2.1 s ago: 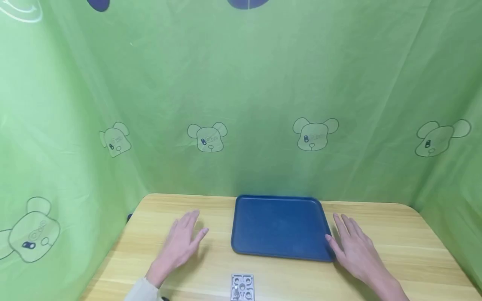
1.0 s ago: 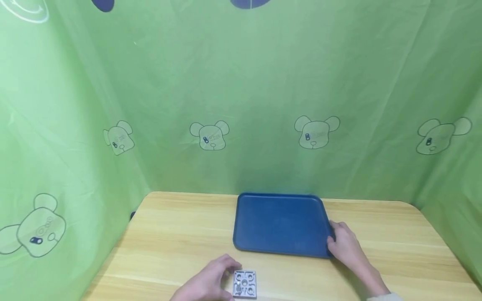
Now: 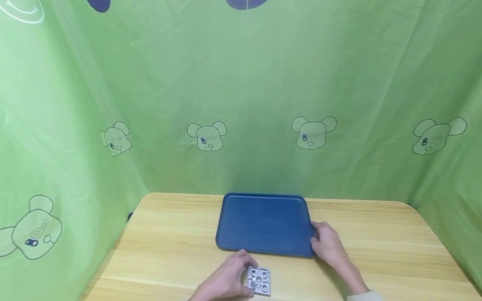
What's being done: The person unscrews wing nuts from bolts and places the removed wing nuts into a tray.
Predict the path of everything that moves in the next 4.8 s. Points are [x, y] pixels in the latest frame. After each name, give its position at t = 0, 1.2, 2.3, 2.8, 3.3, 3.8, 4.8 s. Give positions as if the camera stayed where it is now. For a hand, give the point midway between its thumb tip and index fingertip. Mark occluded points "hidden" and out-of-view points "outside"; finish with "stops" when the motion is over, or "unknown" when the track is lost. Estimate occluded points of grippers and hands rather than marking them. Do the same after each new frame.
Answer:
square metal plate with bolt: [259, 281] [264, 267] [260, 248] [258, 246] [255, 244] [256, 244] [261, 236]
metal wing nut: [253, 284] [265, 270] [266, 255] [264, 252] [261, 250] [262, 250] [267, 243]
left hand: [266, 280] [276, 264] [275, 247] [270, 245] [269, 244] [268, 245] [273, 235]
right hand: [324, 228] [321, 228] [318, 225] [308, 225] [290, 236] [278, 244] [276, 238]

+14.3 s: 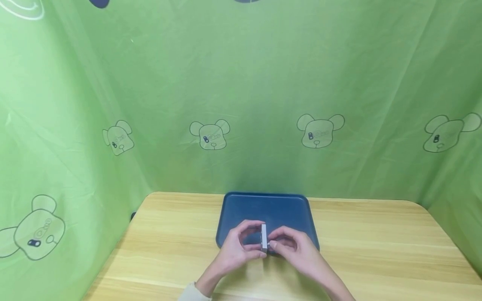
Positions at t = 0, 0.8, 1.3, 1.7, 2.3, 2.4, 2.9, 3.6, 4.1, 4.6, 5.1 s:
square metal plate with bolt: [264, 237] [264, 238] [264, 238] [262, 232] [269, 227] [267, 228] [269, 228] stops
metal wing nut: [270, 245] [271, 243] [271, 243] [270, 239] [275, 235] [275, 235] [277, 233] [276, 237] stops
left hand: [276, 238] [276, 238] [275, 238] [275, 234] [280, 229] [280, 230] [282, 230] stops
right hand: [280, 240] [280, 242] [280, 243] [282, 235] [284, 233] [285, 235] [288, 232] [287, 235] stops

